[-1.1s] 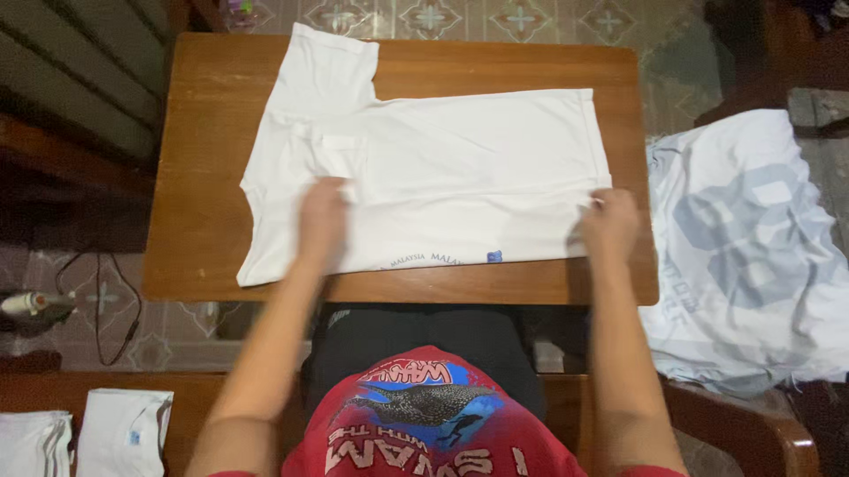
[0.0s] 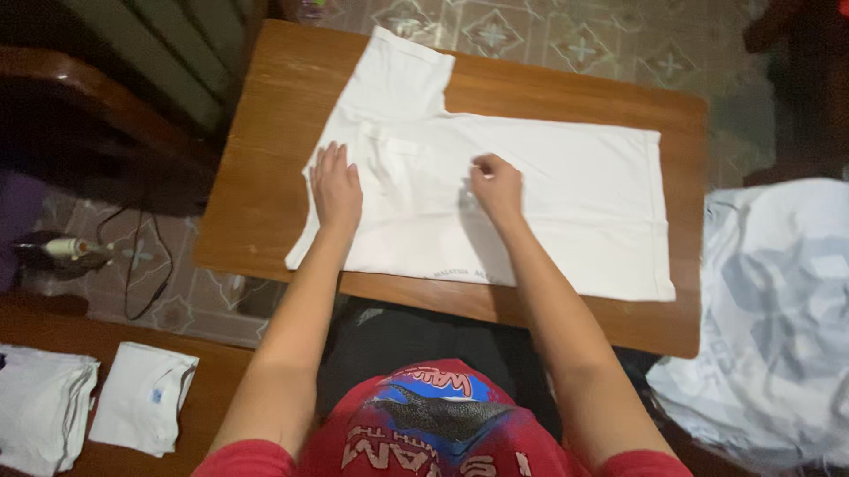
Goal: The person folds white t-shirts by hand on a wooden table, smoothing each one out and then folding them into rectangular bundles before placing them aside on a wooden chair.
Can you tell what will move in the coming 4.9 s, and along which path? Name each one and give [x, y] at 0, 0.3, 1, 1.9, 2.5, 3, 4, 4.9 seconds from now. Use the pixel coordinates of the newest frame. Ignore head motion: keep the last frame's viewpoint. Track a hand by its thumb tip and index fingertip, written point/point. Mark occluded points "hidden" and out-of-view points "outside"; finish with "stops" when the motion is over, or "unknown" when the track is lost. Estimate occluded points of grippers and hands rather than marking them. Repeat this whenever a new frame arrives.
left hand: [353, 167]/[342, 146] [383, 167]/[372, 146] [344, 188]/[368, 197] [337, 209]/[330, 200] [335, 179]/[332, 181] [300, 234]/[290, 243] [461, 246]/[458, 215] [349, 98]/[338, 81]
right hand: [474, 166]/[475, 159] [423, 152]/[433, 156] [405, 170]/[405, 180] [410, 267]/[413, 260] [431, 206]/[432, 208] [384, 263]/[383, 235] [576, 243]/[621, 228] [602, 137]/[601, 119]

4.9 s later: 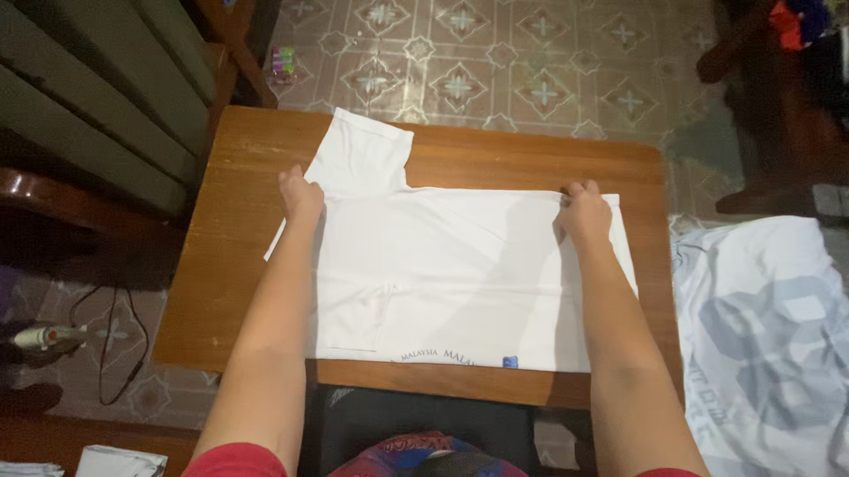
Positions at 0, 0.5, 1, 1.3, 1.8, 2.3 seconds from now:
white t-shirt with Malaysia print: [448, 274] [434, 279] [451, 319] [455, 313] stops
left hand: [311, 184]/[298, 168] [279, 195]/[276, 187] [275, 324]/[276, 308] [292, 312]/[284, 303] [304, 325]/[298, 311] [307, 320]/[295, 305]
right hand: [568, 205]/[565, 187] [598, 216]/[600, 213] [611, 348]/[603, 339] [477, 314]/[478, 302] [394, 319]/[404, 297] [381, 323]/[393, 305]

